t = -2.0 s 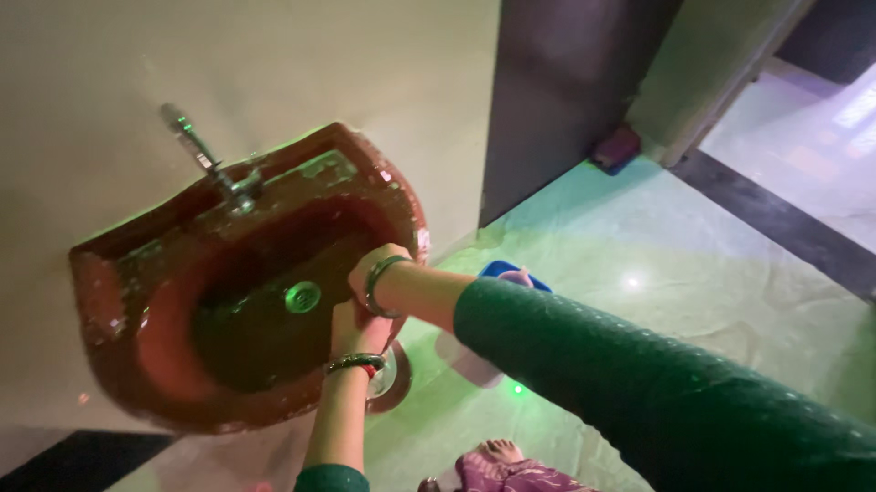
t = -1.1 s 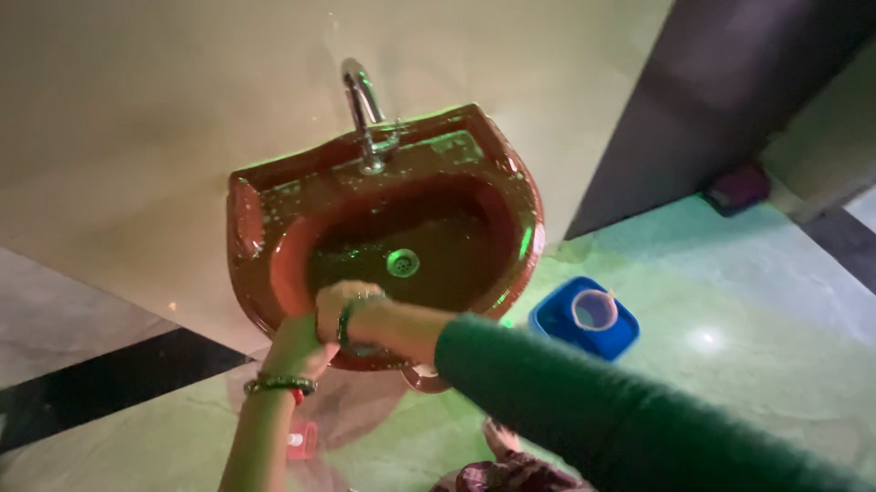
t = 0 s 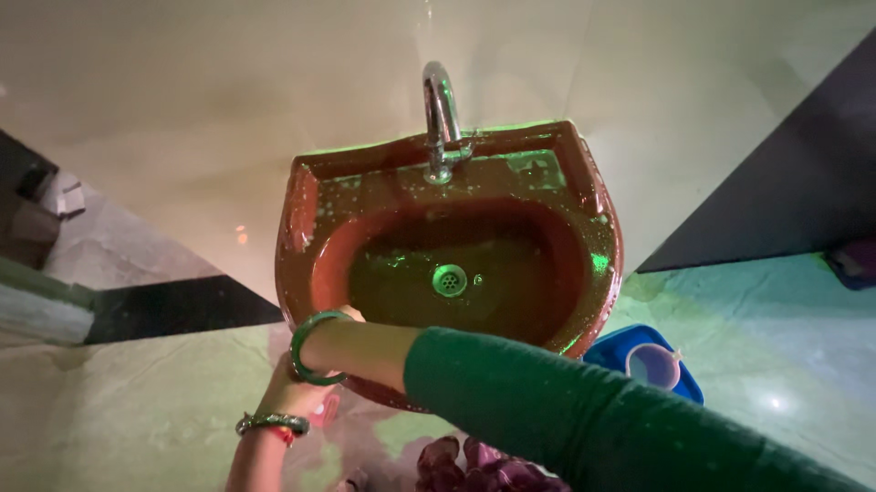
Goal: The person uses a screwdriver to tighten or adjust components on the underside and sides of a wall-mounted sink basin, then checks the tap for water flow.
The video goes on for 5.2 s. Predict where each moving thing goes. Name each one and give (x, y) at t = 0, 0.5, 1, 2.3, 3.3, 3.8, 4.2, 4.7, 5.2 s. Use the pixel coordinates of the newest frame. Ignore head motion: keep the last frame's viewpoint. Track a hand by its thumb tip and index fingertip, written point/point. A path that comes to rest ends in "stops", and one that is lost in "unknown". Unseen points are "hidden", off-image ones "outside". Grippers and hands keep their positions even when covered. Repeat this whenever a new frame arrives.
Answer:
small green and purple scrubber: hidden (370, 342) hidden (470, 362) (492, 357) (504, 354) (513, 346) (526, 335) (496, 333)
left hand: (342, 364)/(334, 348) (325, 348)/(325, 331) (319, 340)/(321, 333) (444, 399)/(438, 356) (461, 380)/(459, 328) (520, 360)/(511, 344) (554, 345)/(556, 309) (531, 388)/(522, 344) (519, 347)/(504, 292)
right hand: (305, 349)/(313, 346) (306, 349)/(315, 343) (308, 333)/(319, 331) (469, 367)/(483, 366) (453, 350)/(456, 350) (504, 331)/(505, 332) (528, 307)/(530, 306) (521, 304)/(523, 301) (505, 322)/(506, 315)

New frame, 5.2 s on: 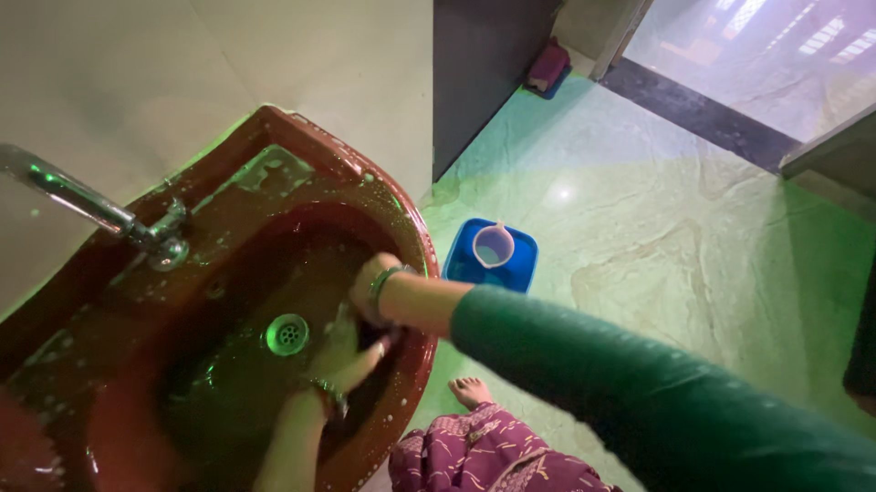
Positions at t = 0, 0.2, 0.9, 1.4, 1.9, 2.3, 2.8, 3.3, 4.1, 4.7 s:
small green and purple scrubber: (372, 332) (357, 372) hidden hidden hidden hidden hidden hidden (142, 322) hidden
left hand: (399, 331)/(350, 292) (380, 379)/(335, 355) (346, 395)/(310, 351) (346, 372)/(326, 347) (312, 379)/(313, 390) (302, 394)/(302, 370) (332, 382)/(309, 322) (320, 388)/(278, 336) (164, 322)/(152, 309) (166, 290)/(148, 283)
right hand: (372, 316)/(369, 308) (348, 355)/(349, 350) (339, 368)/(341, 365) (333, 347)/(342, 345) (330, 375)/(332, 358) (300, 366)/(303, 361) (329, 365)/(331, 350) (313, 365)/(316, 354) (166, 305)/(175, 305) (125, 300)/(141, 290)

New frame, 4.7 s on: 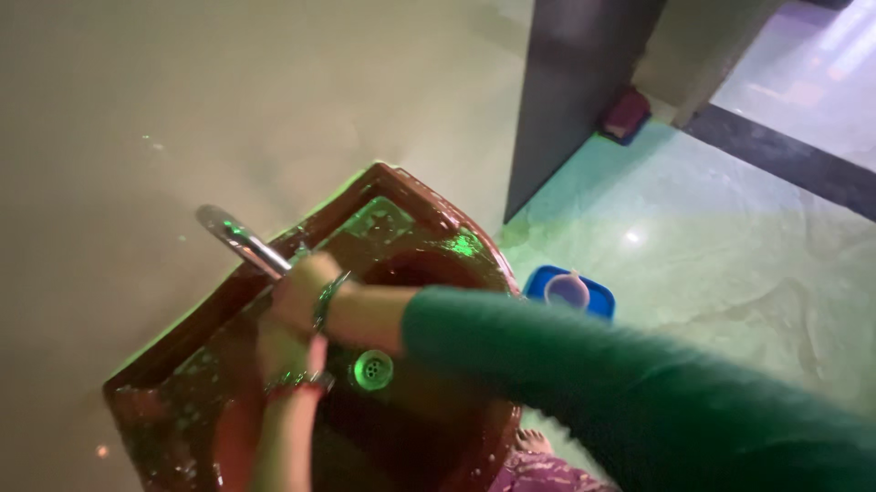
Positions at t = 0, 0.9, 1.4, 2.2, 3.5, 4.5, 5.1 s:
small green and purple scrubber: hidden hidden hidden hidden (342, 463) (281, 435) (293, 401)
left hand: (317, 313)/(303, 306) (428, 283)/(427, 278) (413, 421)/(402, 354) (419, 437)/(412, 401) (340, 486)/(344, 448) (264, 460)/(272, 434) (254, 408)/(268, 415)
right hand: (294, 318)/(303, 311) (441, 289)/(449, 290) (416, 384)/(423, 382) (425, 412)/(430, 403) (364, 448)/(378, 466) (282, 423)/(307, 415) (313, 398)/(317, 398)

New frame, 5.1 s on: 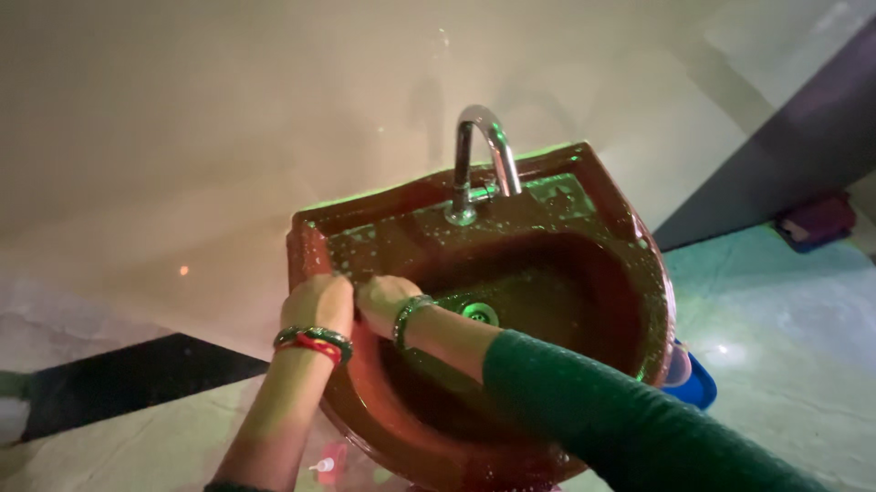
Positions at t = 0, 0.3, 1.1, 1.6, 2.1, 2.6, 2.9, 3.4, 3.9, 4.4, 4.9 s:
small green and purple scrubber: (356, 303) (351, 330) (352, 372) (331, 329) (344, 279) (320, 281) (438, 238) (348, 274) (448, 230) (417, 234) (328, 379)
left hand: (329, 291)/(334, 303) (323, 321)/(326, 315) (311, 325)/(314, 318) (307, 334)/(312, 323) (317, 267)/(322, 275) (303, 284)/(317, 267) (417, 238)/(430, 234) (333, 276)/(336, 273) (440, 229)/(444, 230) (402, 242)/(405, 236) (307, 370)/(297, 368)
right hand: (371, 310)/(371, 312) (361, 347)/(376, 341) (355, 362)/(360, 347) (352, 373)/(364, 370) (371, 296)/(369, 285) (352, 285)/(344, 277) (458, 250)/(452, 239) (365, 278)/(369, 276) (465, 241)/(470, 244) (439, 253)/(427, 234) (343, 385)/(343, 368)

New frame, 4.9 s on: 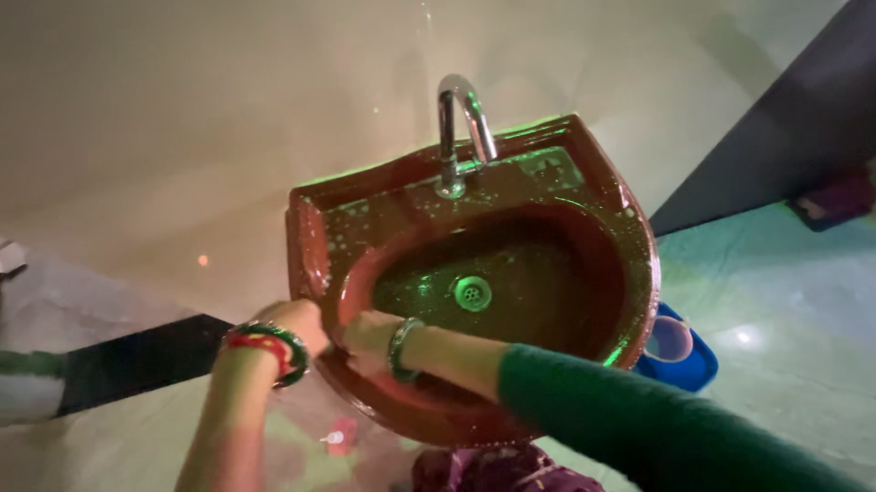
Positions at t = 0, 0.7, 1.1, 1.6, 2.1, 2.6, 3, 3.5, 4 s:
small green and purple scrubber: (334, 342) (354, 325) (333, 357) (352, 367) (366, 363) (385, 371) (394, 404) (480, 381) (384, 373)
left hand: (313, 330)/(304, 329) (342, 329)/(341, 316) (316, 359)/(330, 347) (330, 362)/(340, 354) (349, 359)/(366, 363) (368, 367)/(369, 365) (378, 402)/(379, 404) (468, 398)/(467, 395) (383, 391)/(381, 385)
right hand: (349, 348)/(349, 333) (356, 341)/(363, 341) (354, 361)/(359, 352) (357, 375)/(369, 370) (375, 382)/(389, 372) (392, 397)/(384, 395) (396, 407)/(414, 409) (495, 402)/(479, 392) (380, 424)/(391, 404)

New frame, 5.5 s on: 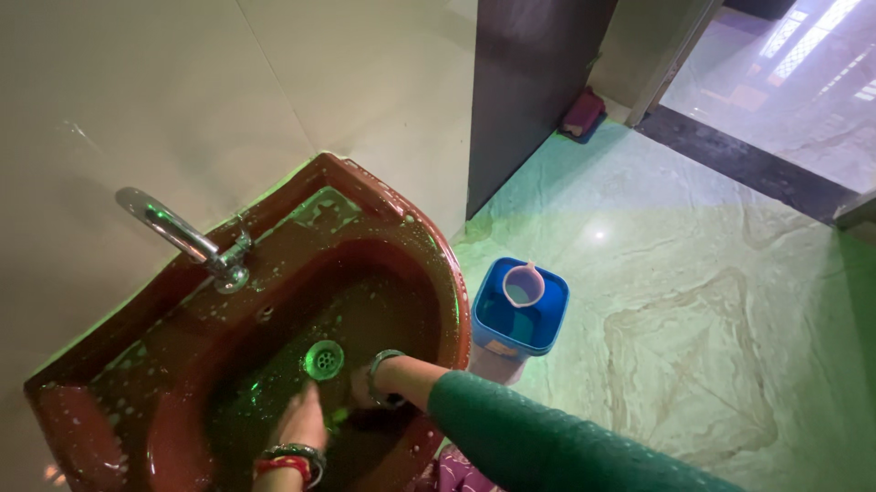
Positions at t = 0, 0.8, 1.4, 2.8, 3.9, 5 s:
left hand: (325, 410)/(329, 418) (380, 365)/(376, 373) (416, 392)/(401, 394) (407, 359)/(381, 364) (447, 297)/(416, 296) (450, 350)/(416, 342)
right hand: (361, 391)/(370, 386) (383, 368)/(384, 359) (387, 390)/(389, 388) (399, 361)/(397, 334) (397, 295)/(394, 270) (370, 272)/(374, 253)

